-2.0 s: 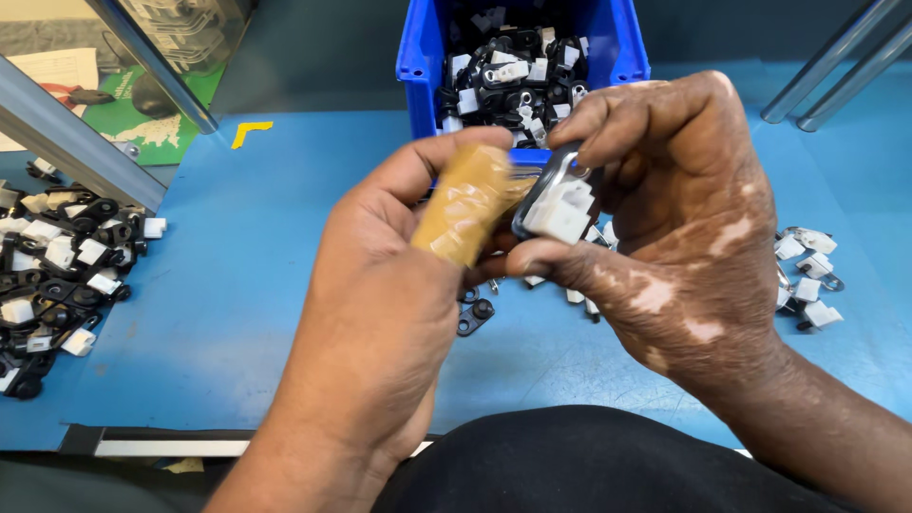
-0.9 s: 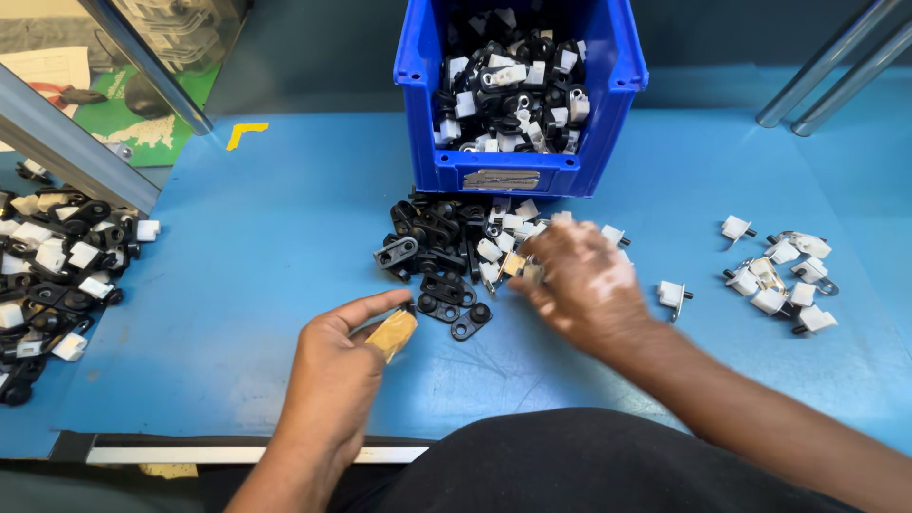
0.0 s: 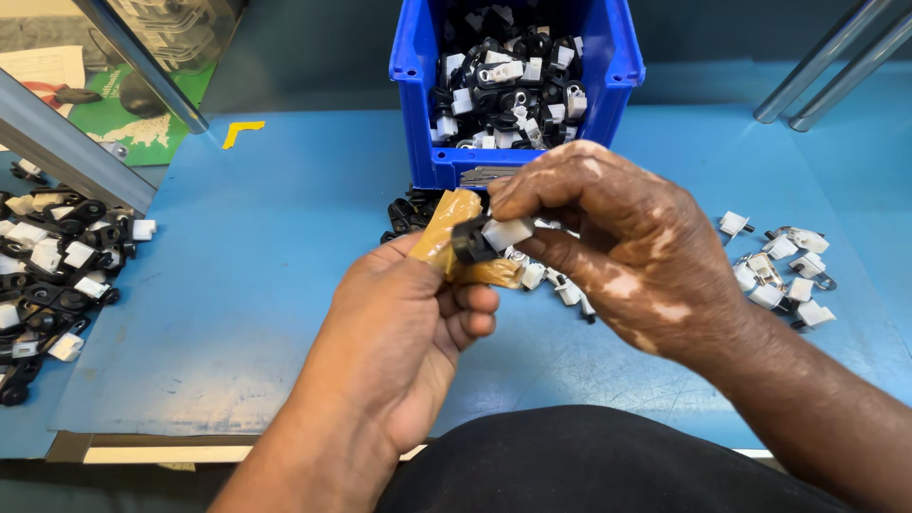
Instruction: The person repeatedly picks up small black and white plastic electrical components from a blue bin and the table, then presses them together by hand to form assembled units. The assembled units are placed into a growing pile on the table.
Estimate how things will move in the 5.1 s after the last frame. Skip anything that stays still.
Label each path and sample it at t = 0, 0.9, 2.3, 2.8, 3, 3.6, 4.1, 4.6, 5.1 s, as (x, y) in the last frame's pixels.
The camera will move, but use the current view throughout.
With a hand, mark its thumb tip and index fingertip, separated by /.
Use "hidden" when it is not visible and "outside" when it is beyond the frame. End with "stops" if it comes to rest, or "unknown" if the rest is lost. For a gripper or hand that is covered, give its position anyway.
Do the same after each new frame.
white plastic switch: (507, 231) (519, 180) (558, 150) (525, 194) (535, 180) (544, 117) hidden hidden hidden
black rubber cover: (470, 239) (483, 230) (499, 126) (527, 146) (517, 157) (524, 111) hidden hidden hidden
white plastic switch: (588, 302) (588, 302) (588, 302) (588, 302) (588, 302) (588, 302) (578, 300) (530, 210) (523, 200)
black rubber cover: hidden hidden hidden hidden hidden hidden (413, 255) (509, 257) (521, 245)
left hand: (452, 248)/(472, 249) (476, 175)/(454, 144) (472, 160)/(452, 133) (500, 173)/(485, 108) (487, 174)/(479, 107) (367, 253)/(371, 226) (408, 282)/(404, 249) (463, 254)/(478, 233) (482, 254)/(488, 218)
right hand: (517, 248)/(505, 213) (508, 214)/(542, 142) (507, 168)/(530, 110) (495, 236)/(553, 161) (500, 233)/(565, 153) (557, 209)/(563, 131) (564, 317)/(568, 295) (541, 235)/(536, 189) (533, 223)/(522, 190)

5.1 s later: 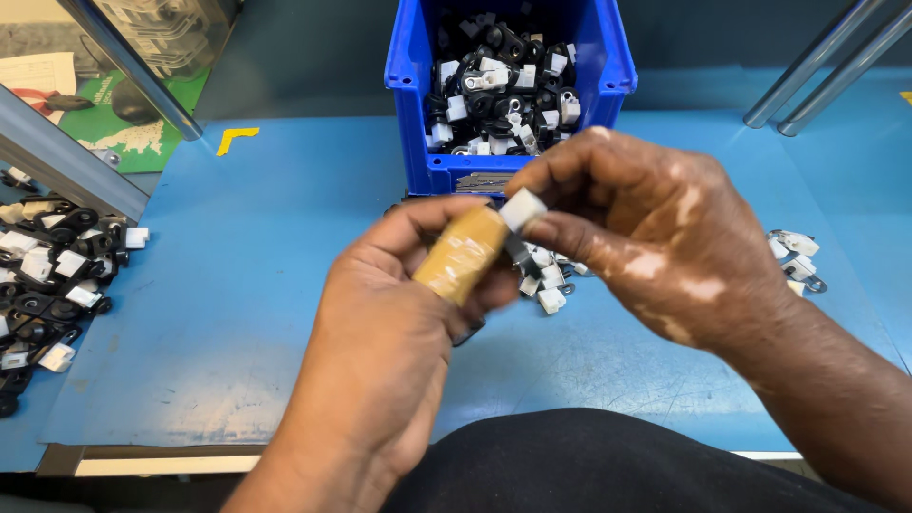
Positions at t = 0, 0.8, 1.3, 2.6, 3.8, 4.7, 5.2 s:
white plastic switch: (522, 209) (553, 207) (586, 166) (530, 183) hidden hidden hidden
black rubber cover: (519, 254) (511, 265) (541, 212) (497, 158) hidden hidden hidden
white plastic switch: hidden hidden hidden hidden hidden (548, 205) (540, 177)
black rubber cover: (465, 325) (465, 325) (465, 325) (465, 325) (456, 305) (501, 214) (541, 220)
left hand: (481, 262)/(486, 226) (494, 227)/(492, 191) (505, 198)/(503, 185) (478, 148)/(463, 94) (462, 318)/(459, 293) (471, 234)/(510, 238) (502, 233)/(512, 169)
right hand: (531, 232)/(520, 199) (532, 235)/(567, 182) (564, 198)/(594, 144) (519, 217)/(541, 159) (626, 286)/(644, 267) (559, 231)/(557, 185) (547, 200)/(535, 166)

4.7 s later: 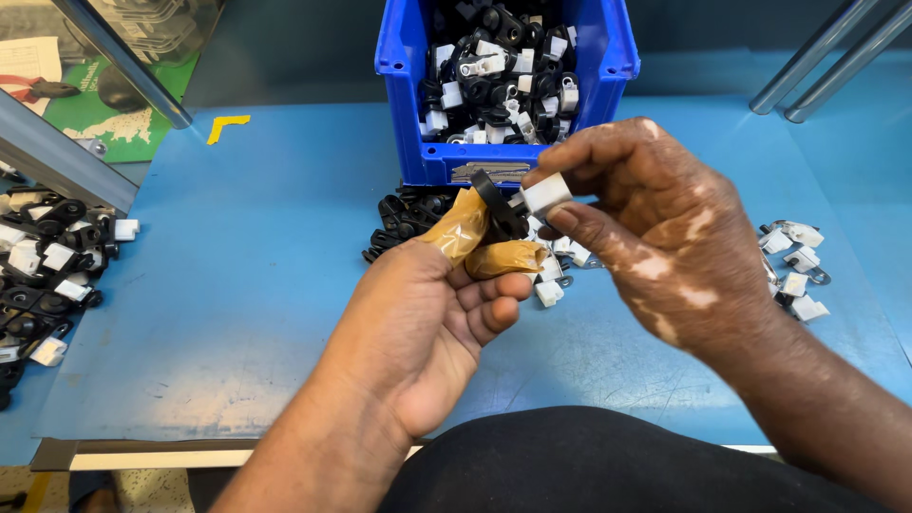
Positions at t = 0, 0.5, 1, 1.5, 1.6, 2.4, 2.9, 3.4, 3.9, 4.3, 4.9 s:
white plastic switch: (546, 194) (538, 163) (544, 154) (595, 97) (586, 120) (650, 86) (571, 126) (576, 160) hidden hidden hidden
black rubber cover: (497, 204) (538, 209) (511, 186) (544, 181) (528, 204) (547, 105) (531, 73) (550, 137) hidden hidden hidden
bunch of white switches: (792, 265) (792, 265) (792, 265) (792, 265) (792, 265) (792, 265) (792, 265) (792, 265) (792, 265) (755, 246) (582, 240)
left hand: (466, 224)/(506, 229) (498, 223)/(509, 156) (480, 193)/(484, 159) (515, 146)/(513, 102) (525, 148)/(504, 109) (511, 112)/(486, 63) (514, 118)/(493, 62) (506, 145)/(498, 80) (407, 253)/(408, 235) (439, 314)/(420, 267) (422, 309)/(419, 285)
right hand: (557, 221)/(555, 173) (545, 188)/(533, 153) (553, 208)/(556, 129) (581, 141)/(629, 74) (557, 152)/(622, 92) (586, 80)/(588, 72) (550, 173)/(577, 114) (546, 242)/(618, 132) (659, 179)/(656, 138) (820, 193)/(802, 201) (635, 261)/(639, 237)

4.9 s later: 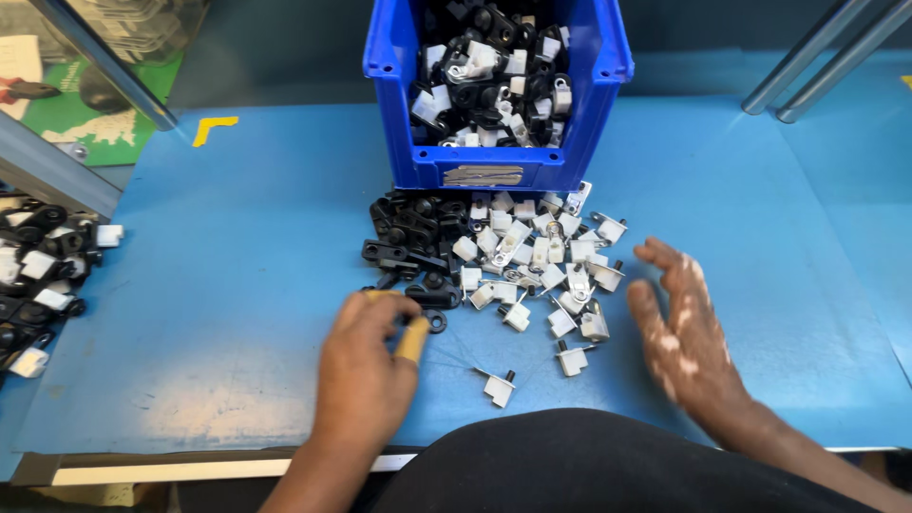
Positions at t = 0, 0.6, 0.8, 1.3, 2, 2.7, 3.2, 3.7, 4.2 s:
pile of black rubber covers: (416, 245) (431, 251) (412, 268) (400, 287) (403, 308) (415, 300) stops
white plastic switch: (499, 388) (499, 388) (499, 388) (499, 388) (499, 388) (507, 400) (557, 312) (520, 276) (526, 254)
black rubber cover: hidden hidden hidden hidden hidden hidden (428, 303) (484, 282) (478, 301)
left hand: (413, 331)/(411, 306) (431, 226)/(410, 193) (413, 254)/(399, 226) (396, 244)/(395, 211) (414, 331)/(371, 269) (391, 391)/(416, 336) (411, 371)/(418, 301) (470, 318)/(459, 285) (446, 282)/(472, 286)
right hand: (632, 284)/(637, 255) (453, 291)/(472, 213) (438, 317)/(442, 243) (412, 271)/(429, 219) (482, 265)/(475, 239) (515, 377)/(493, 398) (557, 306)/(541, 305) (526, 306)/(516, 271) (541, 294)/(532, 247)

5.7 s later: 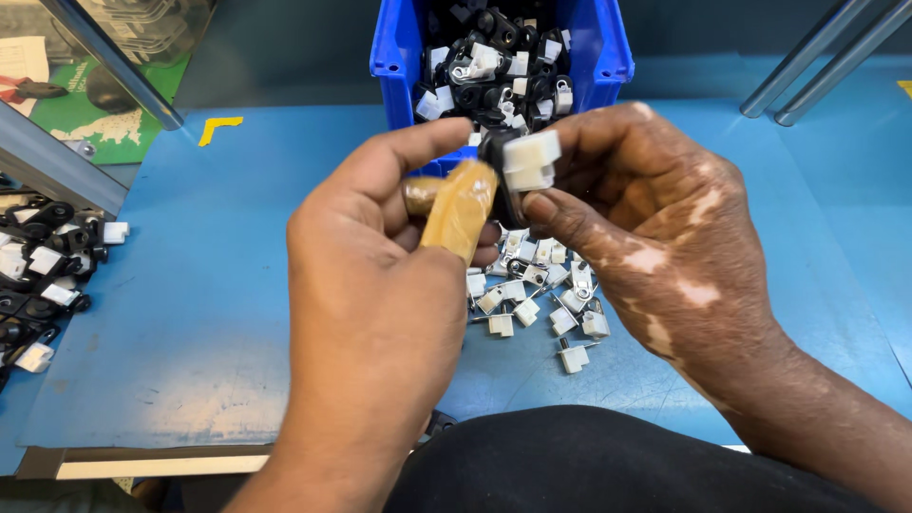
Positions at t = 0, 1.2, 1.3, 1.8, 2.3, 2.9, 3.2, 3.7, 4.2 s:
white plastic switch: (530, 160) (633, 120) (643, 129) (585, 131) (573, 160) (590, 181) (545, 278) hidden hidden
black rubber cover: (499, 174) (553, 159) (563, 152) (524, 135) (548, 127) (574, 153) (517, 268) hidden hidden
left hand: (486, 194)/(477, 131) (500, 169)/(488, 146) (536, 156)/(508, 110) (509, 131)/(477, 83) (490, 141)/(493, 87) (505, 173)/(520, 85) (486, 246)/(485, 210) (445, 331)/(439, 304) (456, 296)/(453, 254)
right hand: (537, 204)/(544, 152) (611, 155)/(599, 123) (588, 139)/(594, 129) (551, 153)/(559, 112) (547, 220)/(602, 123) (547, 252)/(627, 165) (519, 346)/(527, 286) (484, 254)/(475, 263) (489, 257)/(488, 233)

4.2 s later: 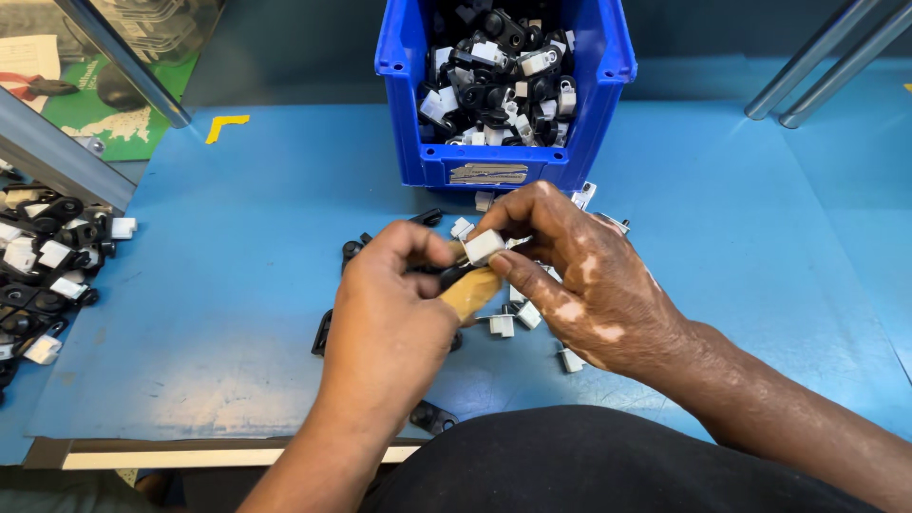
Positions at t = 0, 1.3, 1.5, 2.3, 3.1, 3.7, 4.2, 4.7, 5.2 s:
white plastic switch: (483, 247) (529, 150) (537, 176) (589, 149) (550, 176) (540, 203) hidden hidden hidden
black rubber cover: (453, 272) (528, 209) (506, 213) (537, 191) (522, 145) (519, 207) (500, 97) stops
white plastic switch: (500, 325) (500, 325) (500, 325) (500, 325) (500, 325) (500, 325) (500, 325) (512, 261) (525, 194)
black rubber cover: hidden hidden hidden hidden hidden hidden (424, 307) (458, 242) (503, 244)
left hand: (458, 298)/(455, 256) (495, 203)/(487, 133) (483, 190)/(481, 169) (503, 185)/(488, 172) (477, 144)/(473, 114) (432, 175)/(457, 188) (429, 321)/(417, 290) (419, 252)/(431, 225) (459, 233)/(480, 225)
right hand: (492, 260)/(491, 235) (539, 192)/(534, 147) (528, 211)/(549, 136) (556, 181)/(581, 128) (543, 207)/(575, 137) (522, 234)/(537, 180) (505, 339)/(503, 298) (576, 394)/(525, 390) (544, 225)/(539, 181)

